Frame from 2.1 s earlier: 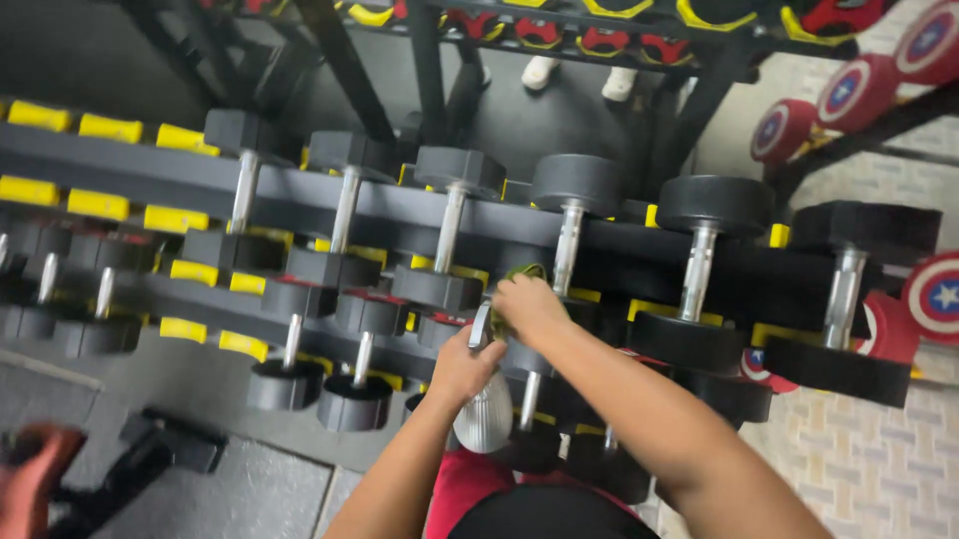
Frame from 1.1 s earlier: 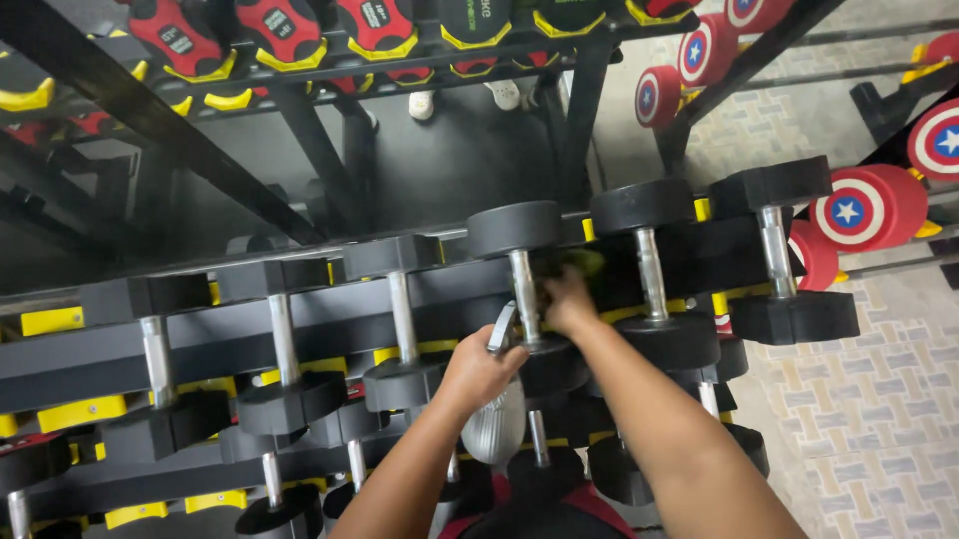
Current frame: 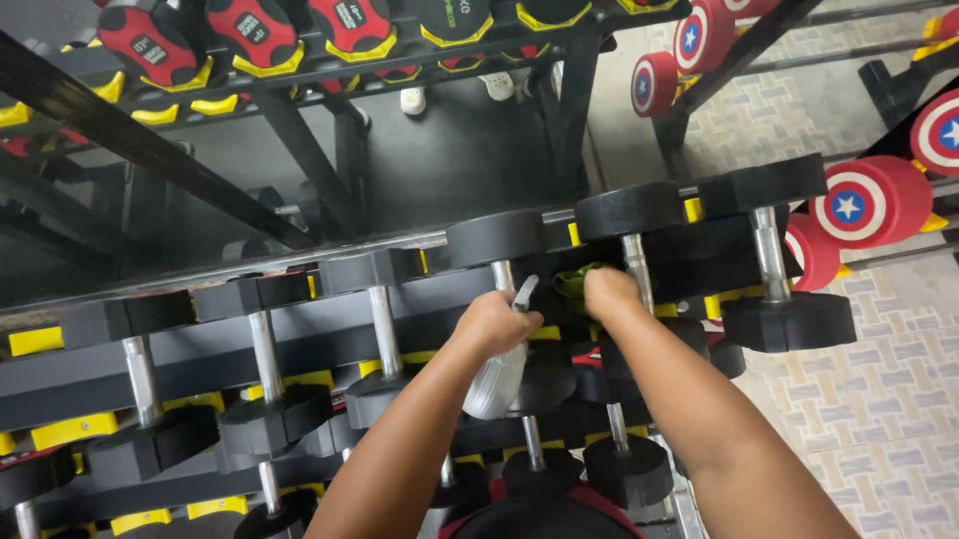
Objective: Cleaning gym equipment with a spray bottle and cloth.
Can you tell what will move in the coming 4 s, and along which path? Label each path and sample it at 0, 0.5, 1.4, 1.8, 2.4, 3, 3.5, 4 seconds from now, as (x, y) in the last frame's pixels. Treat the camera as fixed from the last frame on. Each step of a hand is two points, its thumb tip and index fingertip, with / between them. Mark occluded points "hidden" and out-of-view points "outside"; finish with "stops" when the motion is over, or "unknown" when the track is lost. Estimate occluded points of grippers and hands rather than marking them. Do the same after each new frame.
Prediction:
translucent ribbed spray bottle: (498, 371) (497, 368) (483, 382) (462, 402) (449, 412) (443, 410) (416, 415) (374, 430)
olive green cloth: (578, 286) (577, 285) (548, 275) (572, 279) (584, 267) (484, 285) (485, 279) (435, 296)
left hand: (538, 318)/(520, 317) (538, 318)/(517, 317) (525, 326)/(505, 323) (504, 346)/(483, 344) (490, 357)/(470, 353) (483, 350)/(463, 347) (444, 350)/(432, 348) (399, 364)/(390, 359)
right hand: (598, 292)/(597, 292) (598, 287)/(596, 287) (529, 313)/(525, 300) (576, 273)/(588, 271) (594, 277)/(596, 263) (516, 265)/(505, 277) (455, 296)/(492, 266) (421, 322)/(440, 306)

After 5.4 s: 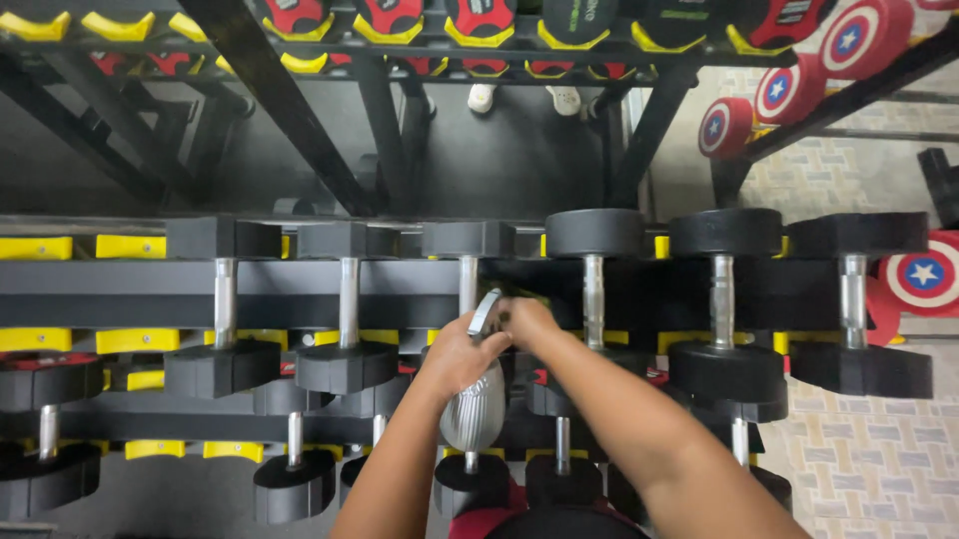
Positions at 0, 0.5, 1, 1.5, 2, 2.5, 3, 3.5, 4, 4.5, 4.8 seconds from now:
translucent ribbed spray bottle: (472, 400) (509, 388) (503, 394) (537, 345) (552, 327) (558, 323) (570, 321) (556, 328) (529, 338) (541, 356) (519, 359)
olive green cloth: (514, 299) (579, 298) (583, 277) (671, 246) (635, 236) (633, 236) (634, 235) (639, 209) (581, 209) (642, 221) (612, 200)
left hand: (507, 338)/(491, 324) (555, 333)/(541, 326) (548, 336)/(533, 331) (591, 291)/(572, 289) (603, 275)/(582, 272) (607, 271)/(584, 265) (618, 271)/(595, 266) (603, 272)/(580, 265) (574, 283)/(557, 273) (583, 299)/(563, 290) (551, 298)/(533, 287)
right hand: (501, 327)/(499, 322) (579, 324)/(595, 294) (590, 261)/(604, 257) (672, 260)/(704, 244) (630, 239)/(639, 226) (638, 236)/(633, 226) (639, 235)/(634, 226) (628, 224)/(635, 215) (585, 243)/(586, 210) (636, 232)/(636, 234) (584, 243)/(599, 208)

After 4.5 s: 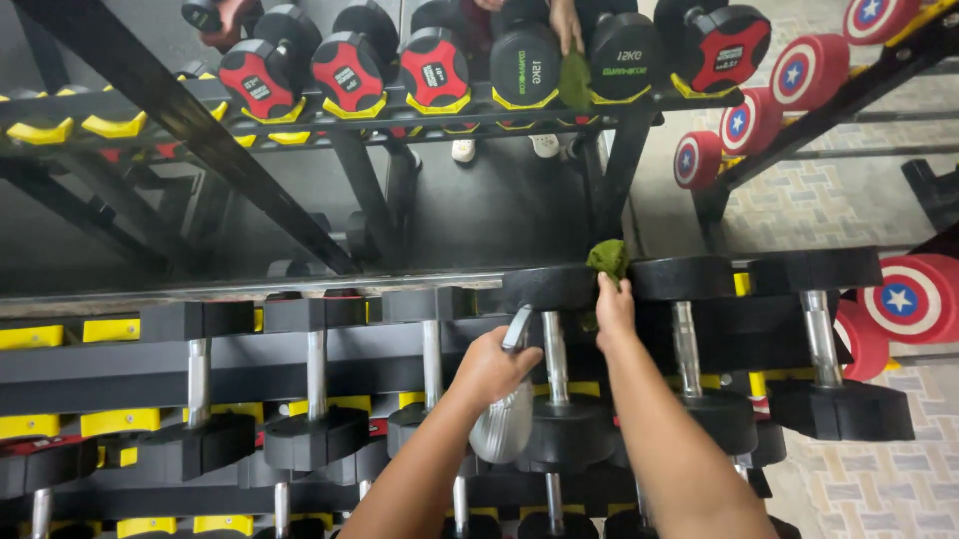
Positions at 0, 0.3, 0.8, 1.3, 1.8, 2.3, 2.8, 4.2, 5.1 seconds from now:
translucent ribbed spray bottle: (502, 413) (480, 419) (451, 448) (439, 464) (358, 533) outside outside outside outside
olive green cloth: (608, 260) (563, 251) (514, 267) (592, 261) (415, 412) (383, 418) (458, 409) (465, 396) (495, 402)
left hand: (539, 353)/(523, 342) (507, 354)/(493, 342) (468, 380)/(459, 365) (453, 395)/(447, 382) (363, 461)/(365, 447) (323, 497)/(328, 479) (402, 505)/(400, 489) (373, 490)/(369, 477) (395, 524)/(398, 505)
right hand: (603, 273)/(606, 273) (540, 294)/(551, 260) (501, 309)/(505, 295) (599, 295)/(609, 263) (438, 453)/(424, 420) (371, 474)/(360, 458) (475, 436)/(480, 408) (447, 415)/(474, 406) (511, 418)/(512, 398)

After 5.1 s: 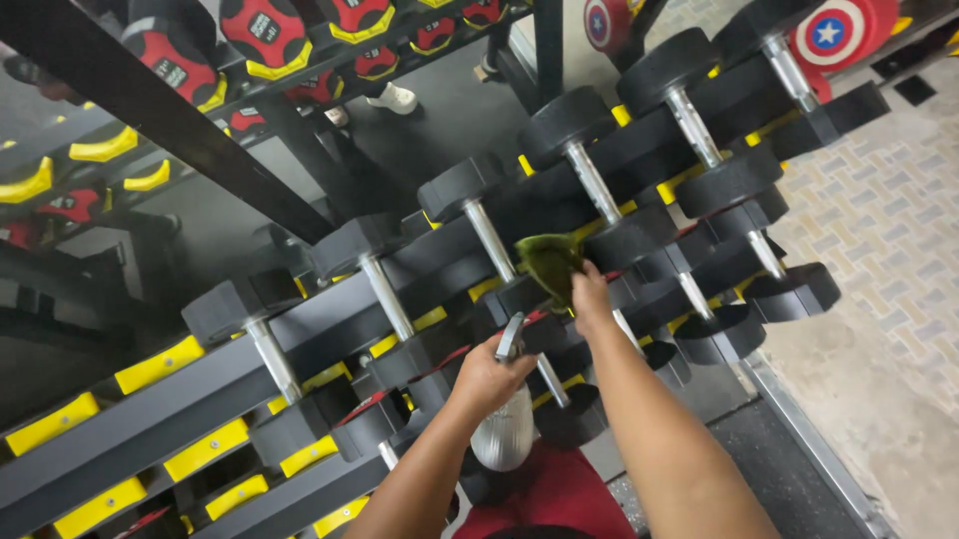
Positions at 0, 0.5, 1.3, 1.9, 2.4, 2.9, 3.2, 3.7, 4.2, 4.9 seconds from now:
translucent ribbed spray bottle: (503, 421) (488, 430) (489, 422) (477, 437) (467, 452) (480, 438) (490, 435) (505, 407) (507, 357) (495, 347)
olive green cloth: (551, 265) (513, 339) (589, 279) (569, 292) (516, 319) (564, 264) (509, 283) (482, 293) (516, 263) (517, 267)
left hand: (535, 359)/(526, 352) (507, 368)/(497, 363) (514, 359)/(502, 356) (502, 373)/(494, 372) (491, 385)/(481, 380) (496, 370)/(483, 364) (497, 366)/(483, 362) (506, 337)/(494, 330) (512, 292)/(498, 290) (508, 281)/(492, 284)
right hand: (571, 269)/(564, 255) (496, 335)/(511, 306) (605, 268)/(575, 267) (572, 288)/(557, 280) (533, 296)/(519, 286) (567, 288)/(560, 272) (501, 326)/(494, 306) (504, 331)/(498, 325) (512, 277)/(521, 249) (511, 269)/(516, 253)

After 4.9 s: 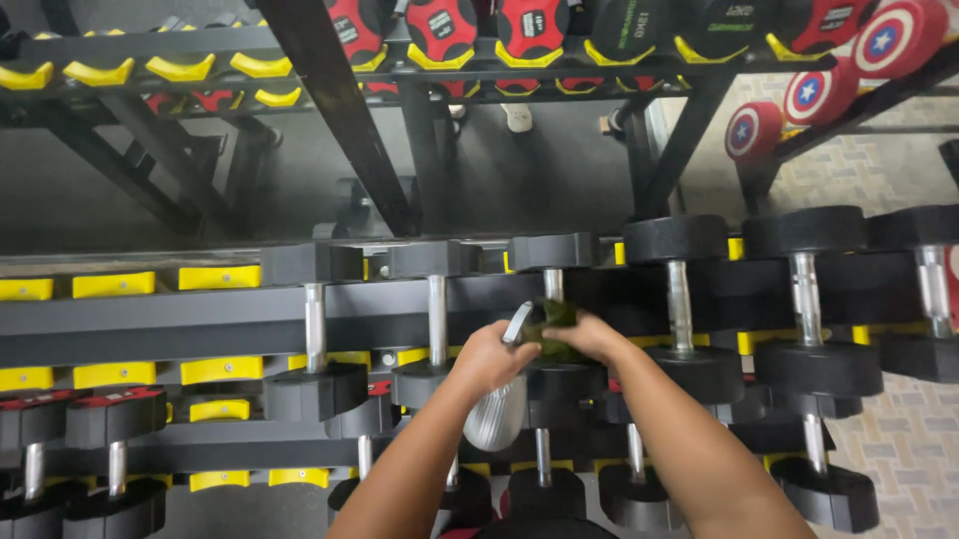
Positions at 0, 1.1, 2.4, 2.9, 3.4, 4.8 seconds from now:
translucent ribbed spray bottle: (496, 404) (495, 399) (468, 409) (458, 414) (427, 428) (500, 368)
olive green cloth: (551, 326) (550, 339) (533, 303) (528, 298) (495, 292) (573, 230)
left hand: (538, 349)/(521, 341) (541, 349)/(521, 342) (506, 351)/(491, 348) (492, 352)/(481, 344) (455, 363)/(449, 361) (537, 311)/(525, 290)
right hand: (545, 327)/(556, 312) (546, 341)/(560, 331) (573, 271)/(556, 281) (511, 326)/(529, 285) (473, 330)/(469, 299) (543, 264)/(556, 231)

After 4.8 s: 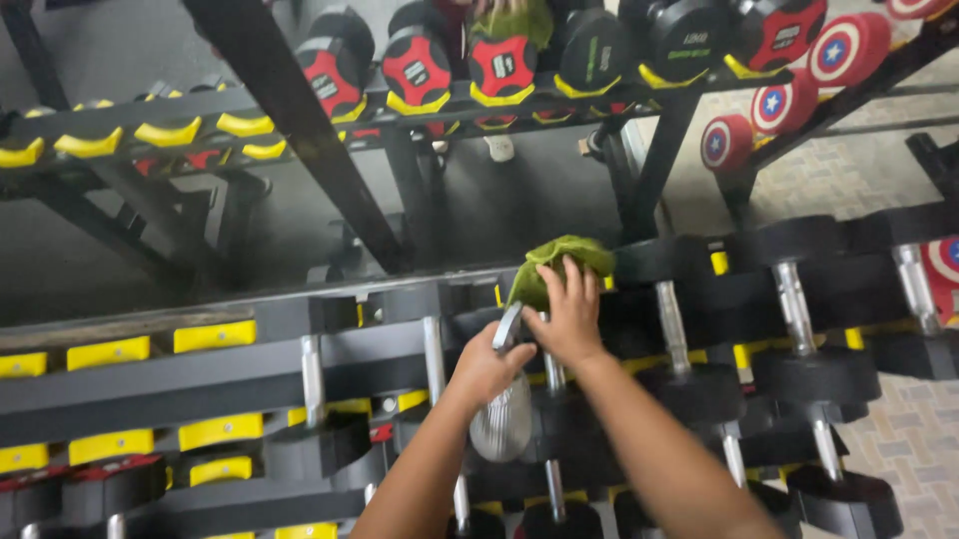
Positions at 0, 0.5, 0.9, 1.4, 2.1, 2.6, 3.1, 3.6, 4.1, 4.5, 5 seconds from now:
translucent ribbed spray bottle: (501, 410) (513, 411) (492, 419) (460, 447) (517, 395) (513, 398) (485, 419) (488, 423) (509, 418) (503, 427) (481, 437)
olive green cloth: (559, 266) (572, 290) (537, 262) (517, 282) (591, 287) (592, 270) (514, 301) (543, 321) (608, 278) (577, 275) (572, 320)
left hand: (532, 350)/(519, 329) (544, 349)/(531, 343) (514, 355)/(506, 349) (481, 382)/(472, 371) (550, 337)/(534, 331) (542, 339)/(527, 331) (506, 355)/(493, 346) (513, 358)/(501, 351) (538, 356)/(523, 347) (530, 364)/(520, 355) (500, 372)/(493, 363)
right hand: (534, 302)/(543, 269) (591, 281)/(591, 272) (532, 304)/(523, 286) (501, 330)/(501, 310) (596, 292)/(597, 269) (586, 291)/(582, 265) (495, 349)/(493, 341) (570, 350)/(568, 346) (626, 296)/(617, 262) (553, 297)/(565, 267) (582, 307)/(580, 297)

